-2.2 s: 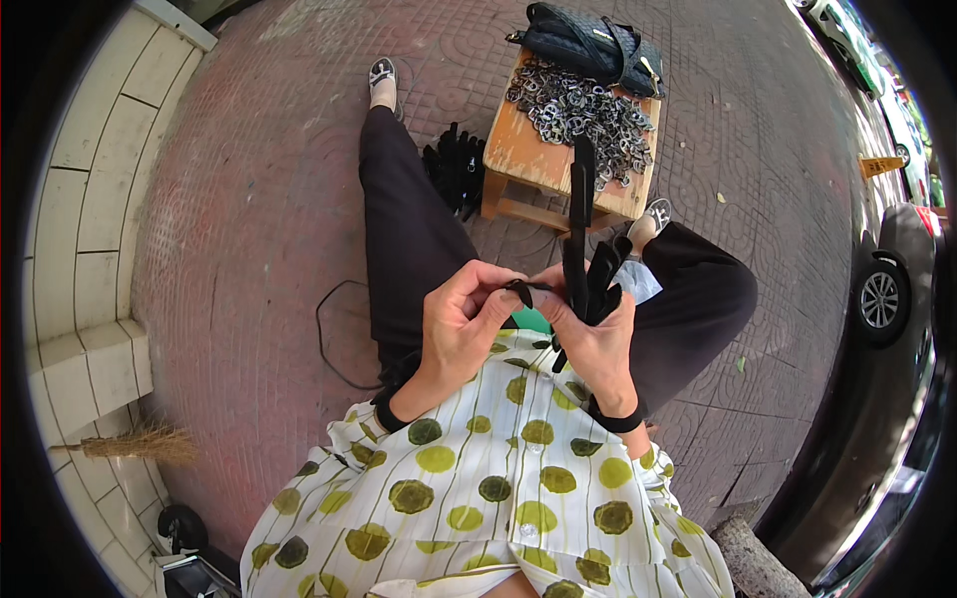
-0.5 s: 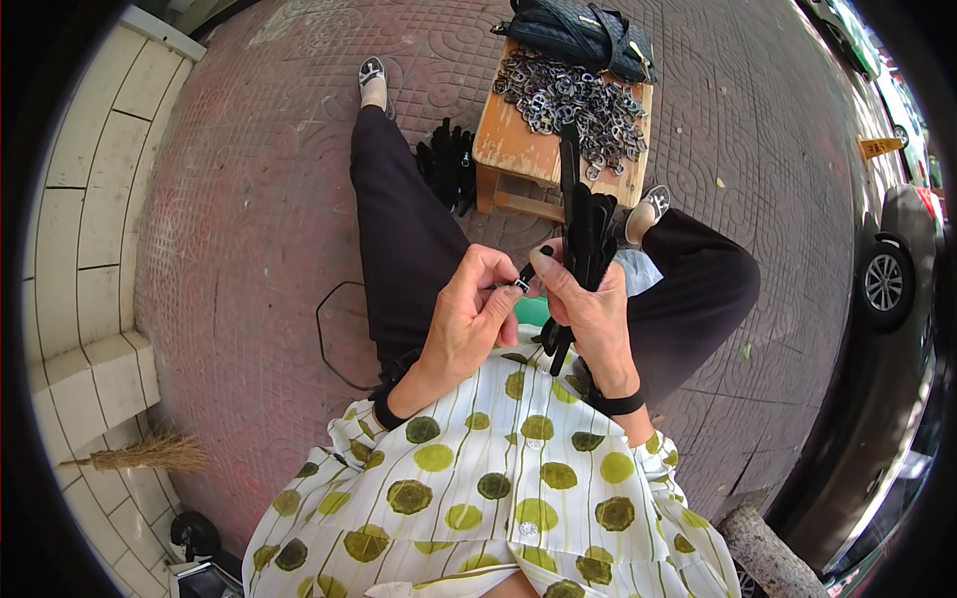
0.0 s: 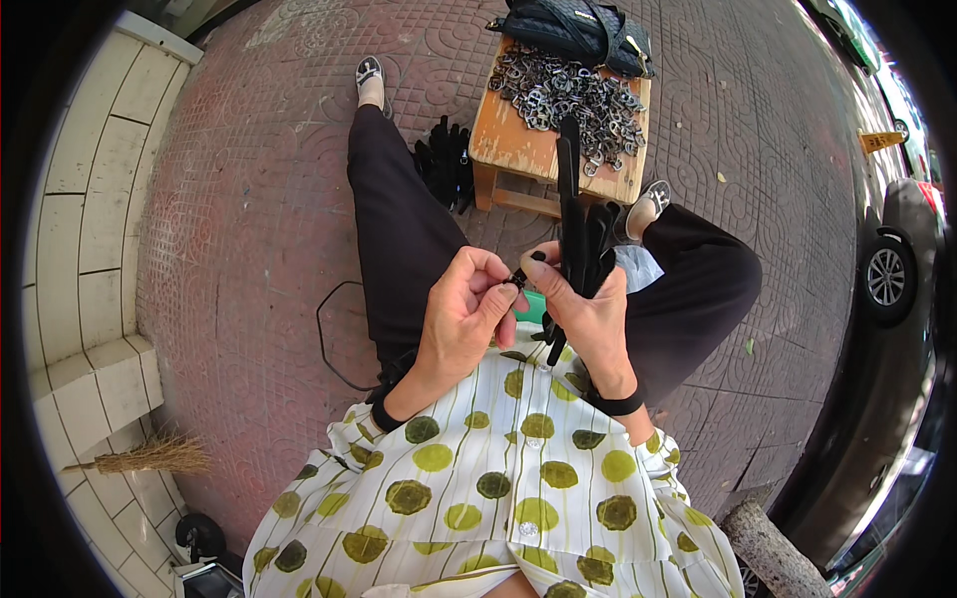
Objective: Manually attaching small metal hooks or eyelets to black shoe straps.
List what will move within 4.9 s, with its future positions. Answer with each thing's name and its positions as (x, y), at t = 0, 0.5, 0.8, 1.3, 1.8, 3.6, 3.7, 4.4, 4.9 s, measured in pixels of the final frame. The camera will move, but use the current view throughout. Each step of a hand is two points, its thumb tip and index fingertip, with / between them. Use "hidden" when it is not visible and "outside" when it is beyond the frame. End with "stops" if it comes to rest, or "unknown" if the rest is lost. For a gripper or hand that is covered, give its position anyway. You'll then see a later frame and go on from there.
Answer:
black shoe strap: (517, 278) (513, 280) (516, 281) (515, 282) (523, 284) (498, 307) (499, 306) (523, 289) (521, 298)

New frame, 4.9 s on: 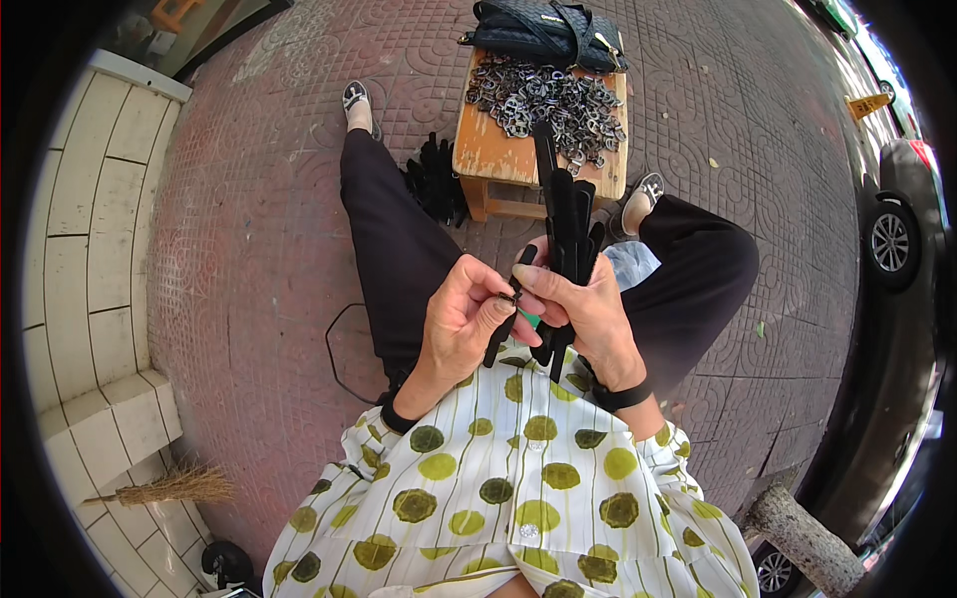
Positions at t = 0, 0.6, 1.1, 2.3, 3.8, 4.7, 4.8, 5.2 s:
bundle of black straps: (567, 250) (571, 249) (574, 251) (572, 243) (599, 241) (567, 252) (576, 247) (570, 244)
black shoe strap: (511, 302) (508, 301) (506, 302) (503, 270) (553, 283) (516, 303) (514, 281) (510, 254)
small metal buckle: (511, 298) (509, 293) (507, 293) (496, 272) (548, 290) hidden hidden hidden
left hand: (510, 302)/(500, 290) (504, 296)/(498, 287) (505, 295)/(500, 288) (495, 284)/(484, 266) (543, 308)/(553, 324) (498, 276)/(530, 303) (502, 284)/(527, 303) (506, 277)/(520, 277)
right hand: (526, 270)/(528, 267) (527, 271)/(533, 269) (528, 275)/(534, 273) (532, 265)/(537, 253) (562, 238)/(561, 248) (527, 266)/(526, 268) (532, 262)/(528, 265) (536, 256)/(531, 276)

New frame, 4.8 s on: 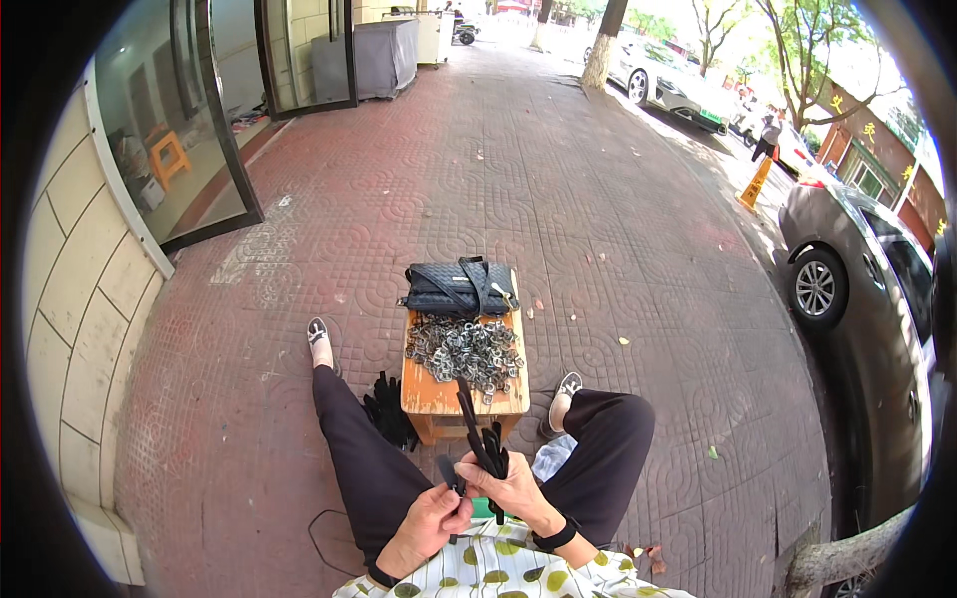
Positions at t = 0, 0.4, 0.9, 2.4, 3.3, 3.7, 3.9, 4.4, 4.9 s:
bundle of black straps: (490, 454) (485, 453) (475, 456) (488, 454) (514, 448) (515, 451) (518, 451) (514, 457) (505, 455)
black shoe strap: (453, 484) (448, 467) (447, 479) (457, 480) (424, 479) hidden hidden hidden hidden
small metal buckle: hidden hidden (446, 482) (456, 482) (421, 468) hidden hidden hidden hidden
left hand: (446, 488)/(467, 499) (447, 483)/(458, 482) (442, 481)/(451, 471) (457, 486)/(462, 501) (430, 483)/(437, 476) (398, 429)/(387, 417) (394, 417)/(388, 407) (492, 491)/(485, 478) (466, 477)/(471, 474)
right hand: (461, 469)/(460, 472) (462, 465)/(463, 479) (453, 482)/(455, 485) (460, 468)/(464, 470) (494, 433)/(489, 434) (496, 443)/(492, 445) (506, 435)/(496, 432) (512, 429)/(497, 426) (493, 431)/(481, 438)

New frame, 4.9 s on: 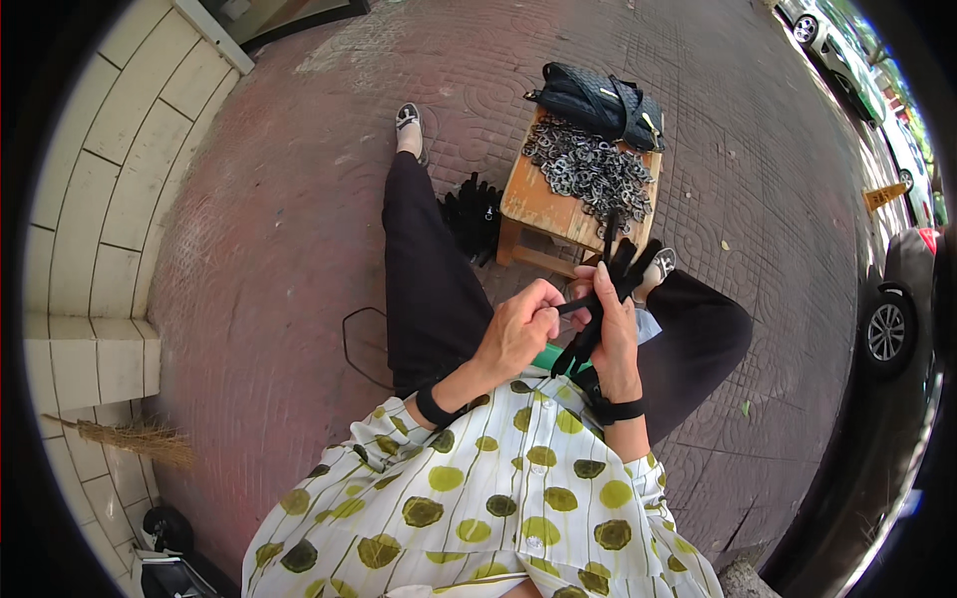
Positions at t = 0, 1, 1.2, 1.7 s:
bundle of black straps: (604, 303) (629, 298) stops
black shoe strap: (573, 305) (589, 309) stops
left hand: (552, 311)/(558, 310) (597, 252)/(610, 237) stops
right hand: (603, 269)/(584, 272) (627, 275)/(619, 272) stops

